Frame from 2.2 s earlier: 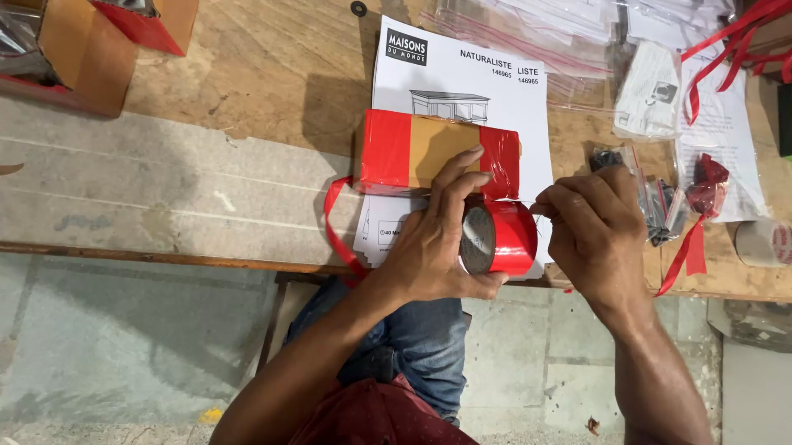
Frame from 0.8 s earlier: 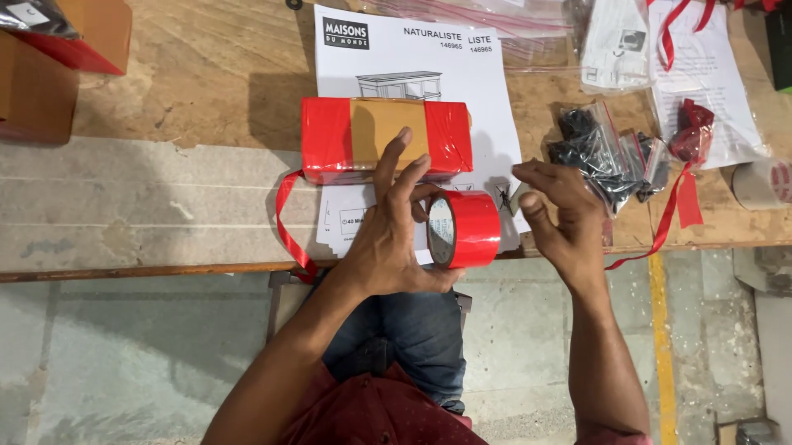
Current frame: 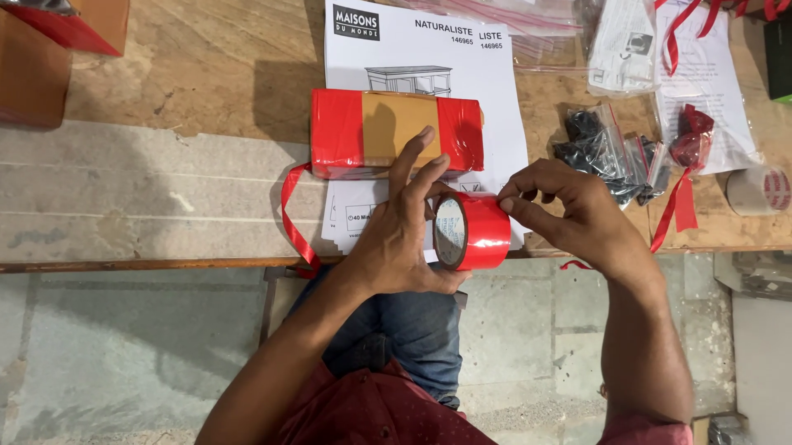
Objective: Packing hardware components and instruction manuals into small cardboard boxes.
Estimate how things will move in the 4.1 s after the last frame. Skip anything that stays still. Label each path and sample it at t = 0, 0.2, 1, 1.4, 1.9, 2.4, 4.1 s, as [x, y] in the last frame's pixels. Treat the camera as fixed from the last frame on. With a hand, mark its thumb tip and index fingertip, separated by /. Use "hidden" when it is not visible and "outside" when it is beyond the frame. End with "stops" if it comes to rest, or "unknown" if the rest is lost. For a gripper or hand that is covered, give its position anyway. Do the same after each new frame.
red tape roll: [471, 231] [472, 231] [472, 245] [479, 243] [484, 244] [568, 330] [550, 295]
left hand: [467, 275]/[440, 157] [467, 277]/[440, 158] [456, 289]/[489, 206] [465, 288]/[485, 207] [478, 286]/[489, 204] [575, 371]/[552, 296] unknown
right hand: [510, 209]/[503, 196] [505, 205]/[506, 193] [505, 234]/[519, 217] [497, 243]/[513, 183] [526, 231]/[520, 217] [601, 317]/[600, 305] unknown

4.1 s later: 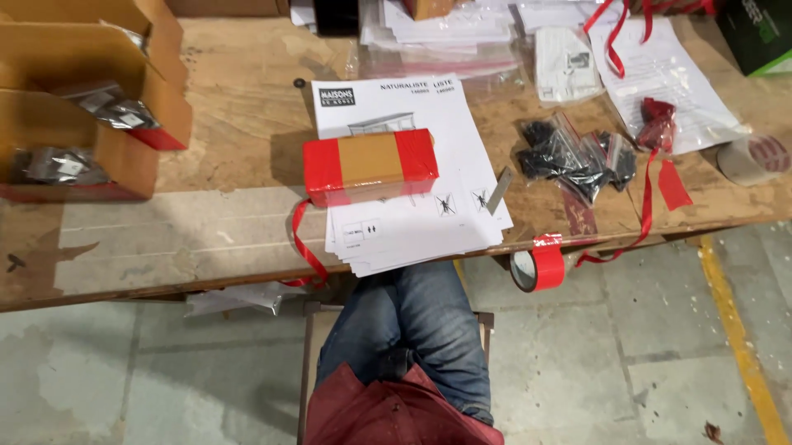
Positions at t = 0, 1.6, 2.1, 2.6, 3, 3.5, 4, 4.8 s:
small cardboard box sealed with red tape: [370, 166] [370, 166] [370, 166] [370, 166] [377, 157] [382, 157] [410, 112] [444, 114]
red ribbon: [299, 242] [299, 242] [299, 242] [299, 242] [299, 242] [299, 242] [316, 212] [344, 164]

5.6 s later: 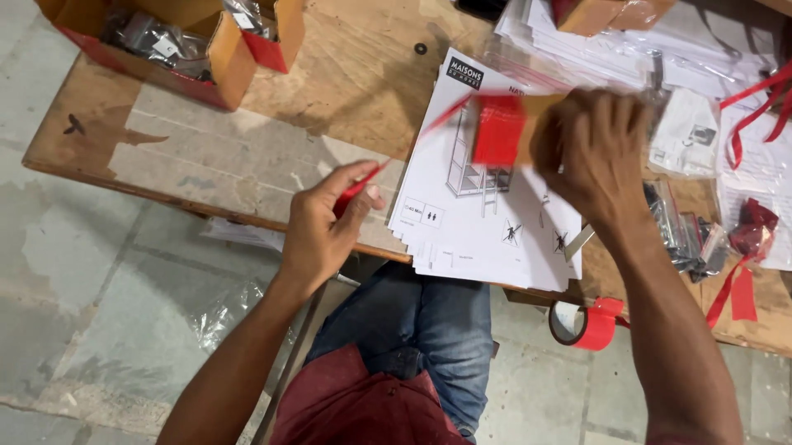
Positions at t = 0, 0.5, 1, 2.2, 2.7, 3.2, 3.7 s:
small cardboard box sealed with red tape: [544, 130] [530, 107] stops
metal cutter blade: [578, 242] [578, 242] [564, 256] hidden [422, 326] [392, 300] [389, 311]
red ribbon: [394, 158] [415, 177] [431, 229] [346, 288] [415, 230] [415, 236] [421, 223]
left hand: [377, 193]/[377, 167] [380, 270]/[377, 249] [400, 345]/[401, 312] [329, 371]/[325, 362] [362, 366]/[362, 357] [370, 368]/[369, 353] [370, 340]/[376, 329]
right hand: [543, 162]/[556, 107] [544, 187]/[571, 148] [545, 283]/[574, 248] [461, 287]/[474, 273] [437, 333]/[456, 324] [424, 307]/[417, 296] [418, 310]/[409, 304]

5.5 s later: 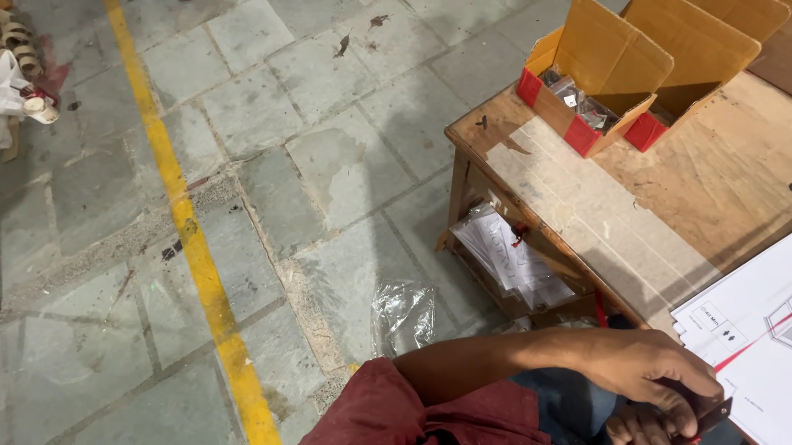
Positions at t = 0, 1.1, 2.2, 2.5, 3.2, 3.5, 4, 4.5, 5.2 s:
metal cutter blade: [714, 414] [708, 434] [712, 426] [720, 400] hidden hidden hidden outside [681, 302]
red ribbon: [742, 350] [774, 308] [750, 320] [722, 300] [704, 314] [761, 295] [731, 288] [704, 308] [702, 251]
left hand: [685, 425]/[699, 415] [715, 416]/[722, 420] [728, 419]/[729, 412] [717, 392]/[731, 399] [690, 381]/[716, 391] [691, 372]/[727, 384] [715, 371]/[719, 369] [716, 384]/[723, 350] [538, 424]/[556, 405]
right hand: [676, 417]/[670, 427] outside outside [729, 432]/[702, 434] [714, 433]/[701, 428] [722, 416]/[710, 390] outside outside [703, 334]/[714, 324]

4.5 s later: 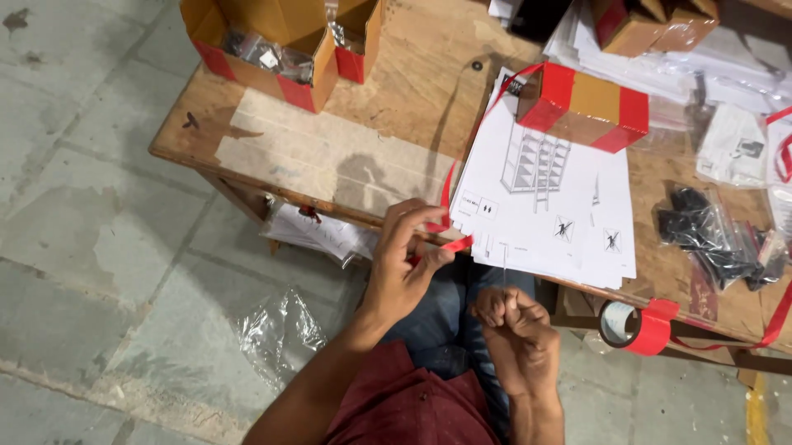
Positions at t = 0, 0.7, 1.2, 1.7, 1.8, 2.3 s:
small cardboard box sealed with red tape: [583, 108] [583, 108] [583, 108] [594, 90] [624, 74] [728, 235]
metal cutter blade: [505, 269] [421, 191] [363, 153] stops
red ribbon: [450, 179] [433, 134] [433, 134] [433, 134] [433, 134] [541, 155]
left hand: [447, 252]/[443, 221] [395, 347]/[400, 322] [418, 361]/[422, 337] [404, 351]/[429, 324] [400, 348]/[422, 327] [645, 242]/[641, 164]
right hand: [510, 298]/[501, 317] [435, 212]/[439, 199] [466, 119]/[478, 87] [577, 130]/[614, 69] [601, 124]/[643, 56] [749, 285]/outside

